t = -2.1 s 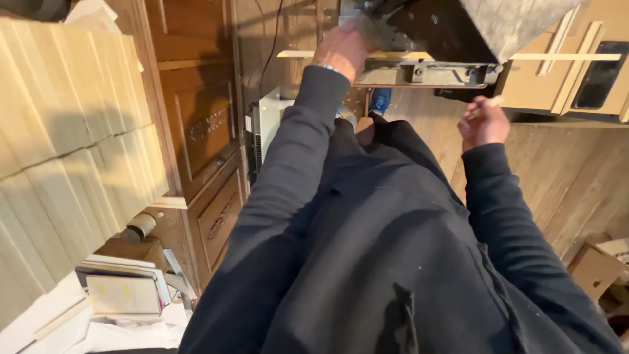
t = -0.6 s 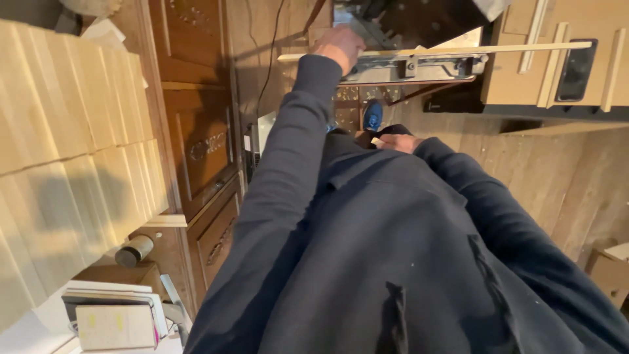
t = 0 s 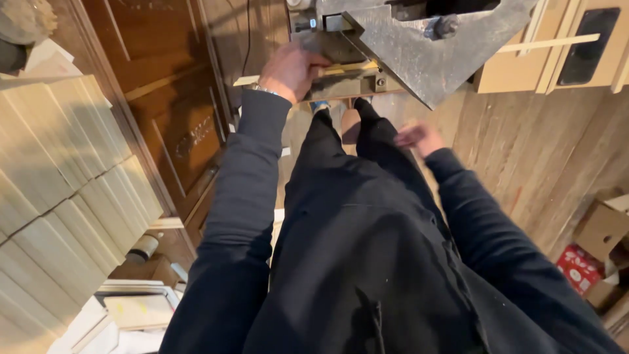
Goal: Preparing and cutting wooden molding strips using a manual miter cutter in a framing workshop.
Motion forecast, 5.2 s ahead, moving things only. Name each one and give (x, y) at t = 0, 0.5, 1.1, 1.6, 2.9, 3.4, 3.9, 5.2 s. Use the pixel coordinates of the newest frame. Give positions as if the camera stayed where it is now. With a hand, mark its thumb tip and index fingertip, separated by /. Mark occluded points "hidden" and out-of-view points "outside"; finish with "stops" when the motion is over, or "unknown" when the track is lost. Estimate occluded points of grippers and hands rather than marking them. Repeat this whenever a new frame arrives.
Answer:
long wooden molding strip: (371, 66) (531, 53) (512, 50) (496, 51) (476, 50) (512, 45) (487, 50) (477, 52)
small pale marking stick: (418, 126) (497, 91) hidden hidden (504, 92) hidden hidden hidden
left hand: (319, 68)/(326, 60) (322, 73)/(331, 66) (331, 71)/(334, 67) (337, 68)/(330, 59) (338, 65)/(333, 60) (336, 63)/(335, 53) (332, 64)/(336, 60) (331, 61)/(332, 51)
right hand: (417, 123)/(400, 131) (528, 68)/(507, 54) (490, 62)/(483, 49) (482, 57)/(473, 46) (498, 89)/(497, 87) (458, 54)/(453, 45) (419, 63)/(420, 47) (411, 67)/(413, 54)

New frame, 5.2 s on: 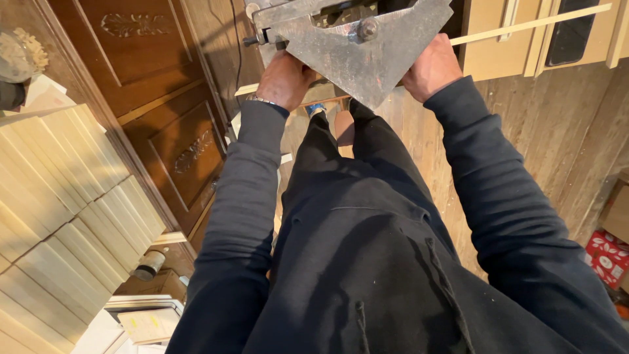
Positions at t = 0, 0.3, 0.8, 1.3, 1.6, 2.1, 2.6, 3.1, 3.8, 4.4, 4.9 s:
long wooden molding strip: (458, 41) (459, 41) (456, 39) (475, 28) (470, 27) (463, 27) (455, 26) hidden hidden hidden (453, 24)
right hand: (392, 65)/(392, 51) (393, 67)/(392, 51) (387, 72)/(387, 46) (394, 61)/(398, 36) (386, 57)/(388, 43) (396, 57)/(391, 31) (396, 55)/(388, 43) (395, 55)/(390, 43) (391, 51)/(386, 40) (396, 53)/(384, 38) (396, 56)/(385, 42)

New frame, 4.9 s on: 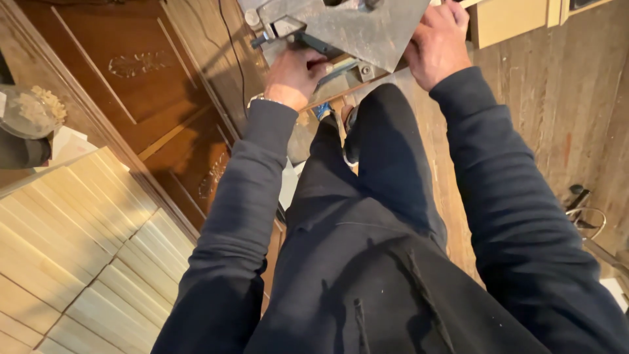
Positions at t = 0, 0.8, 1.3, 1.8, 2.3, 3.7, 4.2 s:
long wooden molding strip: (468, 3) (472, 10) (470, 8) (473, 11) (503, 20) (486, 31) (489, 31)
left hand: (328, 65)/(323, 60) (329, 67)/(327, 62) (327, 70)/(326, 65) (329, 71)/(328, 67) (338, 82)/(337, 75) (348, 85)/(347, 77) (349, 85)/(345, 77)
right hand: (410, 46)/(397, 33) (408, 52)/(402, 39) (400, 54)/(398, 23) (416, 63)/(399, 33) (430, 49)/(423, 38) (393, 110)/(389, 101) (388, 113)/(385, 104)

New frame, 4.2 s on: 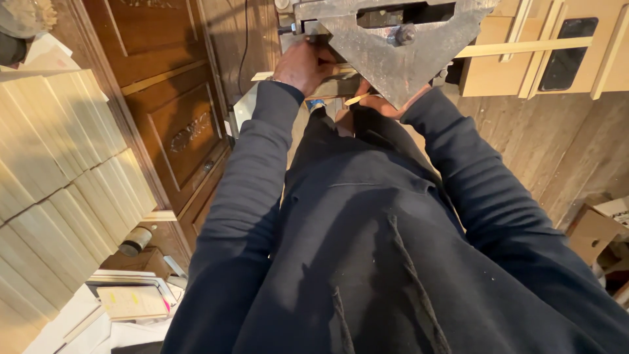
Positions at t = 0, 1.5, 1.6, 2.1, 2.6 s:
long wooden molding strip: (466, 51) (446, 62) (446, 61) (444, 62) (464, 47)
small pale marking stick: (357, 99) (357, 101) (360, 97) (357, 97) (423, 75)
left hand: (335, 68)/(332, 60) (340, 51)/(340, 52) (338, 54)/(340, 51) (345, 49)/(341, 37) (352, 53)/(343, 51)
right hand: (364, 103)/(364, 94) (364, 105)/(368, 95) (368, 103)/(371, 93) (366, 102)/(369, 93) (423, 81)/(431, 74)

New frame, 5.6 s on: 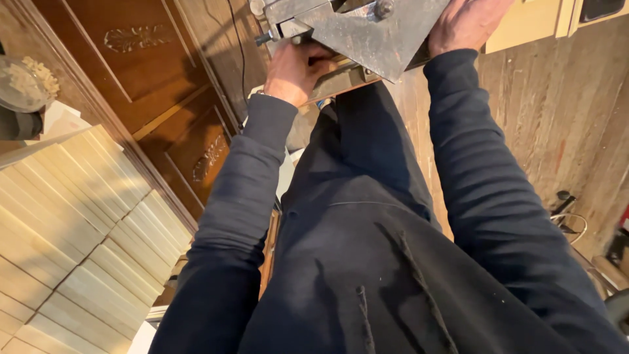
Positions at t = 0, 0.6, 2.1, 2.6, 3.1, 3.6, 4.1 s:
long wooden molding strip: hidden outside outside (513, 18) (512, 39) stops
short wooden slat: hidden hidden hidden (319, 68) (295, 139) (363, 141) (407, 142)
short wooden slat: hidden hidden hidden hidden (298, 131) (370, 136) (414, 135)
left hand: (334, 64)/(329, 58) (336, 62)/(330, 57) (336, 64)/(328, 60) (306, 72)/(300, 66) (280, 114)/(294, 107) (354, 115)/(377, 117) (409, 125)/(420, 121)

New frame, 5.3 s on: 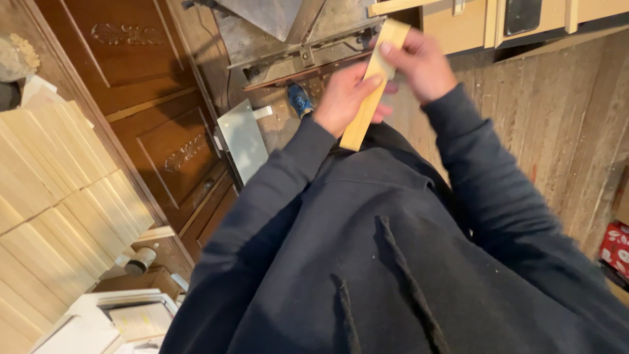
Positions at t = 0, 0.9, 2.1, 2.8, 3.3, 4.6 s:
long wooden molding strip: (403, 4) (403, 4) (403, 4) (403, 4) outside (518, 56)
short wooden slat: (371, 88) (381, 85) (380, 94) (385, 85) (377, 90) (394, 110)
short wooden slat: (376, 82) (435, 60) outside outside stops
small pale marking stick: hidden (452, 50) (594, 37) (473, 97) outside hidden
left hand: (377, 73)/(387, 66) (390, 74)/(396, 80) (379, 107)/(379, 111) (380, 98)/(386, 101) (371, 105)/(380, 99) (391, 114)/(390, 111)
right hand: (386, 42)/(375, 39) (442, 41)/(427, 40) (623, 16)/(607, 15) (494, 71)/(480, 83) outside (450, 87)/(450, 78)

